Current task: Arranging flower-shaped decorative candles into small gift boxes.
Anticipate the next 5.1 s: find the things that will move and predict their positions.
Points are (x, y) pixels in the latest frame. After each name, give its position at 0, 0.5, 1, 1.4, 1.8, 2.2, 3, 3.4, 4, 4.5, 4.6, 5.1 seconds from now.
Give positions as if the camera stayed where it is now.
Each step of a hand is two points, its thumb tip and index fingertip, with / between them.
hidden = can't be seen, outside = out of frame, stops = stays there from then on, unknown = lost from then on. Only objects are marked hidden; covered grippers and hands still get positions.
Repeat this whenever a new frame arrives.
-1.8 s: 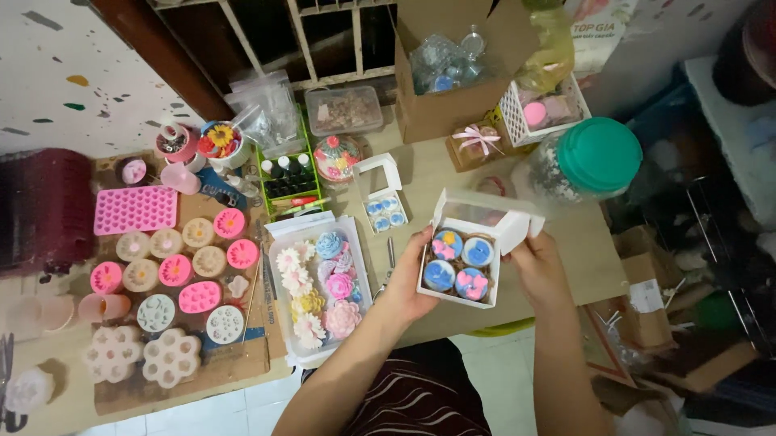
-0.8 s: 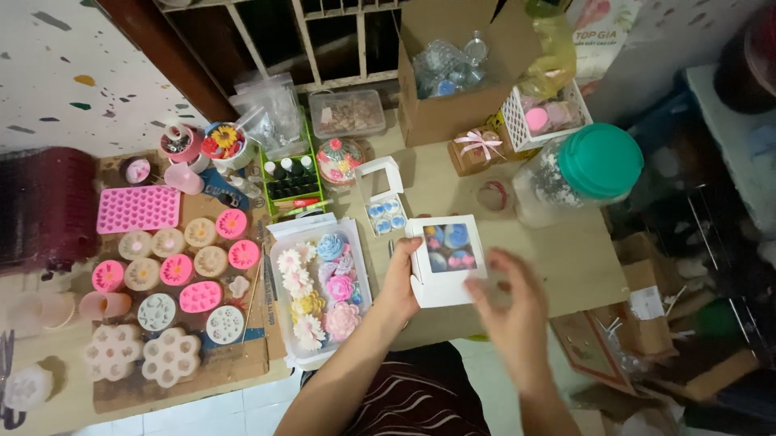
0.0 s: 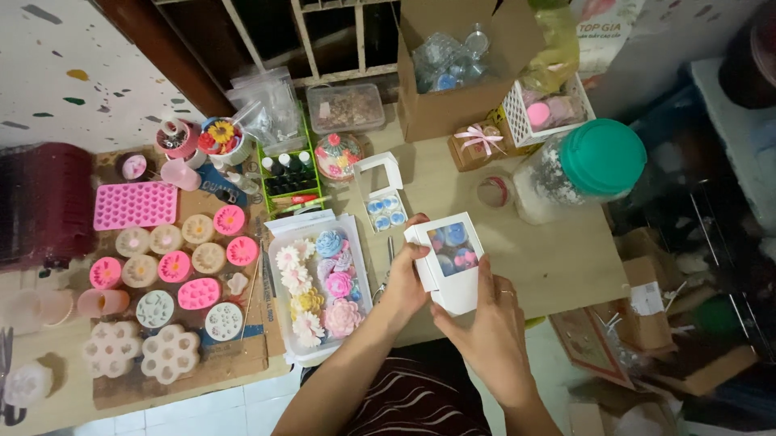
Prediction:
white window box with blue and pink candles: (450, 262) (458, 265) (453, 263) (452, 262) (445, 252) (459, 269) (437, 232) (433, 237) stops
brown gift box with pink ribbon: (477, 145) (477, 145) (477, 145) (477, 145) (477, 145) (477, 145) (477, 145) (481, 129) (455, 158) (456, 189) (457, 192) (445, 186)
left hand: (427, 254)/(429, 219) (436, 257)/(437, 227) (425, 259)/(430, 221) (422, 259)/(427, 221) (415, 247)/(428, 217) (428, 279)/(443, 228) (383, 245)/(379, 263) (377, 235)/(379, 240) (414, 192)/(412, 179) (422, 213)/(425, 204) (422, 210)/(428, 201) (390, 204)/(398, 201)
right hand: (435, 309)/(489, 259) (436, 303)/(495, 264) (433, 311)/(496, 270) (429, 308)/(495, 272) (439, 309)/(497, 265) (453, 312)/(488, 233) (441, 231)/(445, 194) (466, 152)/(506, 128) (453, 202)/(493, 153) (450, 229)/(505, 172) (445, 231)/(508, 177) (432, 204)/(466, 170)

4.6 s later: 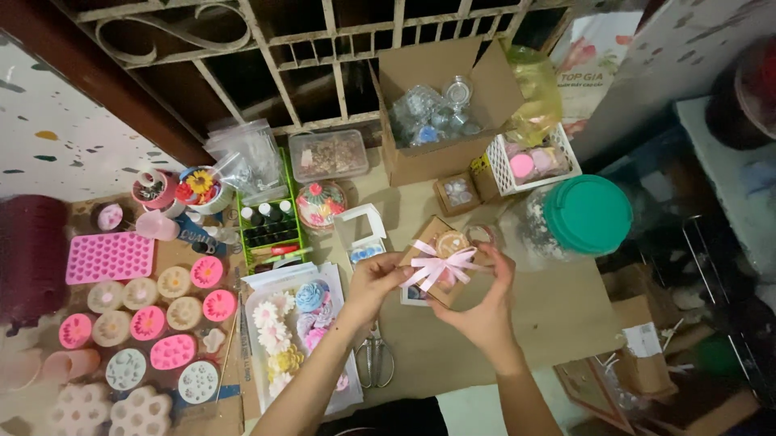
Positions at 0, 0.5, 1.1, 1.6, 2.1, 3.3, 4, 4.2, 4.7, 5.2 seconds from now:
brown gift box with pink ribbon: (441, 262) (435, 239) (425, 230) stops
brown window box with purple candles: (457, 193) (457, 193) (465, 189) (443, 209) (419, 274) (439, 334) (435, 314) stops
left hand: (408, 272)/(415, 260) (375, 266)/(385, 259) (377, 269)/(384, 259) (391, 247)/(404, 233) (372, 246)/(431, 244) (399, 284)/(448, 288) (388, 279)/(437, 275) (392, 284)/(441, 281) (399, 283)/(449, 282) (392, 279)/(446, 277)
right hand: (430, 298)/(494, 247) (423, 256)/(457, 221) (451, 206)/(473, 187) (434, 239)/(468, 200) (439, 312)/(442, 301) (450, 230)/(448, 232) (424, 330)/(439, 307) (410, 326)/(432, 298) (427, 331)/(428, 292) (416, 355)/(437, 327)

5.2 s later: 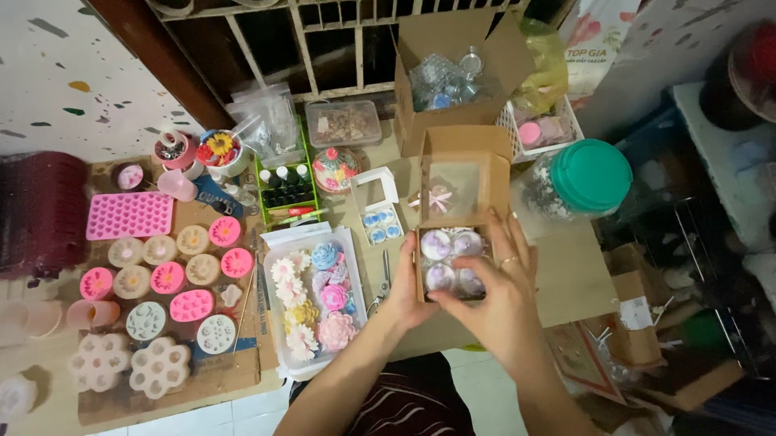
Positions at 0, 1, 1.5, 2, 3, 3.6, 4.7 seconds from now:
brown window box with purple candles: (452, 263) (448, 263) (436, 249) (436, 255) (453, 264) (450, 264) (443, 251)
left hand: (409, 231)/(458, 230) (402, 233)/(452, 234) (389, 222)/(447, 221) (391, 222)/(438, 221) (414, 226)/(451, 234) (411, 227)/(446, 234) (414, 247)/(424, 221)
right hand: (436, 292)/(456, 264) (474, 277)/(490, 250) (478, 310)/(492, 292) (507, 266)/(501, 243) (492, 242)/(485, 228) (488, 243)/(483, 228) (434, 292)/(477, 251)

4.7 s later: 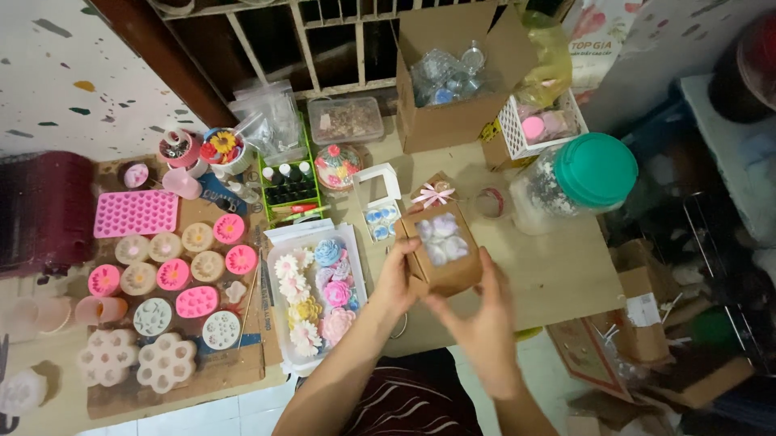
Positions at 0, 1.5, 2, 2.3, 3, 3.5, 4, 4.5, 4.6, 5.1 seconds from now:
white window box with blue and pink candles: hidden (435, 238) (435, 238) (435, 238) (435, 238) (434, 235) (469, 150) (471, 139) stops
brown gift box with pink ribbon: (434, 195) (434, 195) (434, 195) (434, 195) (434, 195) (434, 195) (434, 195) (434, 195) (434, 195) (428, 179)
brown window box with purple candles: (440, 249) (433, 273) (444, 263) (461, 174) (467, 141) (472, 128) hidden hidden hidden hidden
left hand: (415, 244)/(425, 218) (409, 265)/(435, 243) (433, 310)/(427, 243) (415, 257)/(398, 220) (383, 217)/(381, 199) (380, 216)/(381, 202) (358, 216)/(360, 207) (366, 230)/(362, 228) (374, 236)/(364, 231) (370, 231)/(368, 230)
right hand: (434, 290)/(478, 248) (432, 310)/(476, 240) (453, 313)/(457, 240) (456, 213)/(470, 170) (471, 175)/(481, 145) (435, 259)/(440, 226) (481, 167)/(477, 139) (464, 168)/(451, 154) (452, 179)/(441, 160) (417, 194)/(432, 169)

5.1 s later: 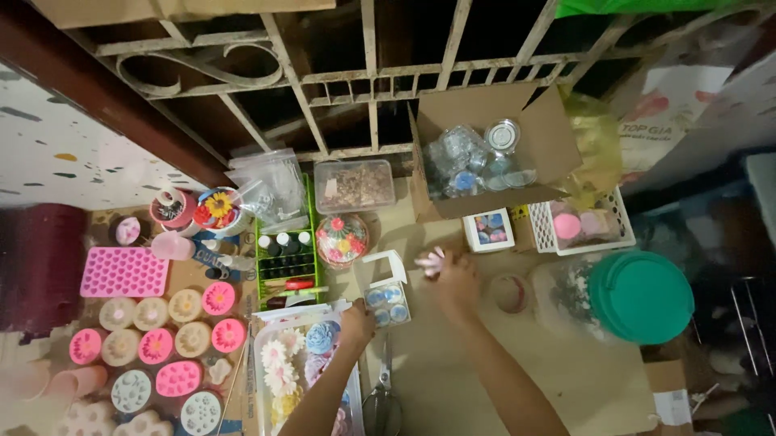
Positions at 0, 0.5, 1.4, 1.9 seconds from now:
brown gift box with pink ribbon: (439, 263) (437, 246) (492, 238) (492, 238)
white window box with blue candles: (387, 304) (391, 303) (429, 331) (430, 375)
left hand: (369, 309)/(368, 307) (371, 312)/(370, 309) (402, 334)/(398, 321) (392, 338)/(421, 328)
right hand: (425, 279)/(444, 251) (422, 260)/(450, 231) (464, 316)/(454, 288) (511, 353)/(470, 331)

